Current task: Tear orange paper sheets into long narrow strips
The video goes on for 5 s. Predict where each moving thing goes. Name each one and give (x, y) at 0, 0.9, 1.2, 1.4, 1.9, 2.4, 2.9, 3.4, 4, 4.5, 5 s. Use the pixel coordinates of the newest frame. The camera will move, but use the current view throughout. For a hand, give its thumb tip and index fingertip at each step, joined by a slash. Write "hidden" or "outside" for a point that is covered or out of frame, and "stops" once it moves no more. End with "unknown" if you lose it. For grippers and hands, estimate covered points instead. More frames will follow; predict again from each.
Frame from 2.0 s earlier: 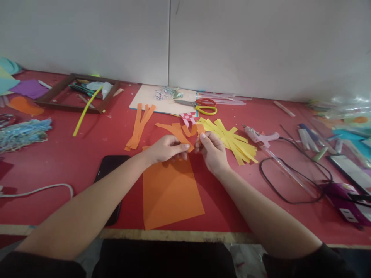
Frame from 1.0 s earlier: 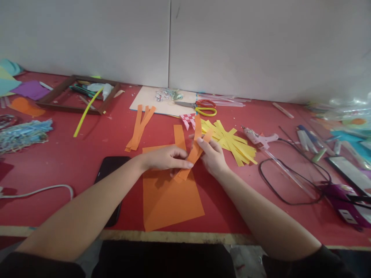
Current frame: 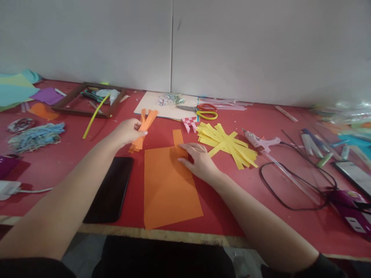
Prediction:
wide orange paper strip: (179, 144) (182, 140) (188, 152) (188, 152) (188, 153) (190, 156) (187, 154) (220, 155) (221, 153) (205, 145) (211, 145)
left hand: (148, 133)/(143, 130) (175, 131)/(165, 120) (180, 140)/(172, 141) (185, 146)/(177, 144) (181, 143)/(178, 143) (180, 149)/(181, 144) (178, 147)/(179, 147) (182, 149)/(183, 148) (183, 151)/(183, 151) (180, 144)/(178, 141) (185, 144)/(181, 142)
right hand: (181, 158)/(178, 147) (198, 150)/(195, 135) (202, 143)/(202, 141) (181, 158)/(186, 147) (191, 157)/(185, 154) (189, 158)/(185, 155) (186, 156)/(183, 155) (186, 153)/(183, 154) (190, 150)/(186, 152) (188, 151)/(188, 154) (186, 148)/(183, 147)

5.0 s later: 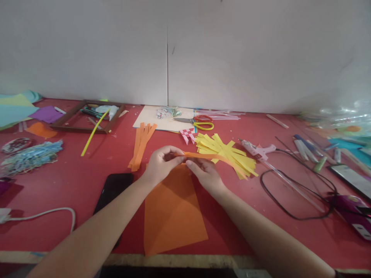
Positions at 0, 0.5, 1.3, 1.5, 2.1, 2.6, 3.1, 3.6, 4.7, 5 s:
wide orange paper strip: (211, 157) (220, 155) (217, 153) (217, 153) (218, 153) (219, 154) (217, 152) (209, 149) (203, 152) (202, 153)
left hand: (185, 157)/(181, 155) (190, 160)/(189, 162) (187, 159)/(185, 156) (187, 160)/(185, 156) (187, 161)/(185, 156) (187, 161)/(176, 155) (188, 161)/(184, 153) (189, 163)/(186, 160) (191, 173)/(187, 167) (190, 175)/(197, 170)
right hand: (187, 161)/(183, 160) (193, 158)/(191, 153) (191, 158)/(190, 159) (191, 158)/(190, 160) (191, 158)/(191, 162) (191, 157)/(192, 163) (191, 157)/(192, 162) (195, 155)/(198, 162) stops

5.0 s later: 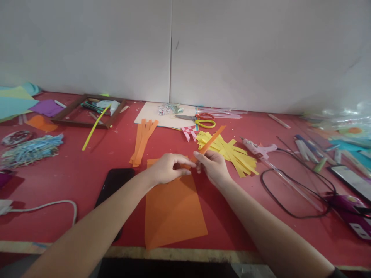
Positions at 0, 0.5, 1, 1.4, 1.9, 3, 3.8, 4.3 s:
wide orange paper strip: (203, 150) (200, 151) (200, 155) (199, 158) (197, 160) (188, 163) (188, 161) (191, 172)
left hand: (191, 172)/(198, 167) (192, 177)/(197, 162) (195, 171)/(198, 167) (193, 171)/(200, 162) (194, 174)/(199, 168) (191, 167)/(198, 156) (189, 164)/(193, 161) (193, 177)/(198, 174)
right hand: (195, 151)/(198, 160) (198, 151)/(202, 160) (202, 147)/(208, 157) (199, 149)/(207, 161) (198, 150)/(206, 161) (198, 152)/(197, 155) (196, 153)/(198, 157) (208, 145)/(216, 155)

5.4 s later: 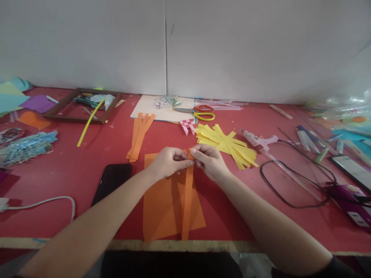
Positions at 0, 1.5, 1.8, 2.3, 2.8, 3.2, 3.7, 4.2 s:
wide orange paper strip: (188, 194) (192, 184) (210, 192) (201, 193) (201, 187) (211, 193) (213, 188) (210, 195)
left hand: (195, 161)/(188, 164) (184, 143)/(179, 147) (193, 154)/(189, 156) (191, 152)/(185, 156) (188, 148)/(183, 151) (189, 156)/(185, 157) stops

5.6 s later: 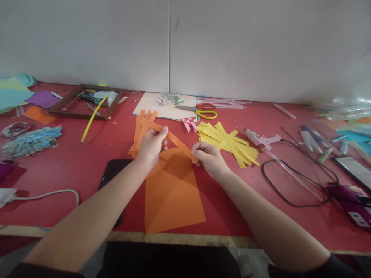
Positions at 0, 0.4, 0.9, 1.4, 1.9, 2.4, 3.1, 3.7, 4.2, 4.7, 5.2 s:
wide orange paper strip: (176, 141) (175, 137) (194, 172) (191, 174) (188, 175) (194, 191) (201, 191) (200, 192) (203, 192) (201, 188) (204, 186)
left hand: (170, 125)/(161, 135) (161, 122)/(154, 133) (198, 160)/(186, 154) (198, 160)/(188, 151) (197, 161)/(190, 158) (197, 153)/(187, 154) (195, 151)/(188, 153) (189, 150)/(187, 155) (189, 148)/(187, 152) (188, 146)/(185, 152) (187, 144)/(185, 149)
right hand: (192, 152)/(194, 153) (200, 145)/(202, 147) (195, 143)/(193, 150) (196, 144)/(195, 140) (197, 143)/(195, 138) (193, 150)/(193, 149) (192, 146)/(193, 150) (191, 148)/(194, 153) (193, 147)/(195, 151) stops

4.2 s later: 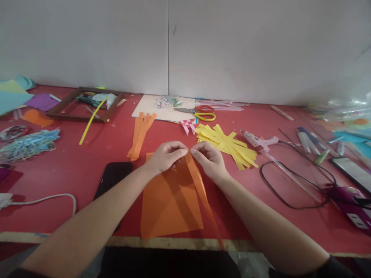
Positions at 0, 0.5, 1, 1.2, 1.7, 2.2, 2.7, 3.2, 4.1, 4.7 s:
wide orange paper strip: (202, 195) (199, 191) (203, 189) (209, 189) (198, 185) (201, 188) (187, 185) (187, 181) (191, 177) (190, 168)

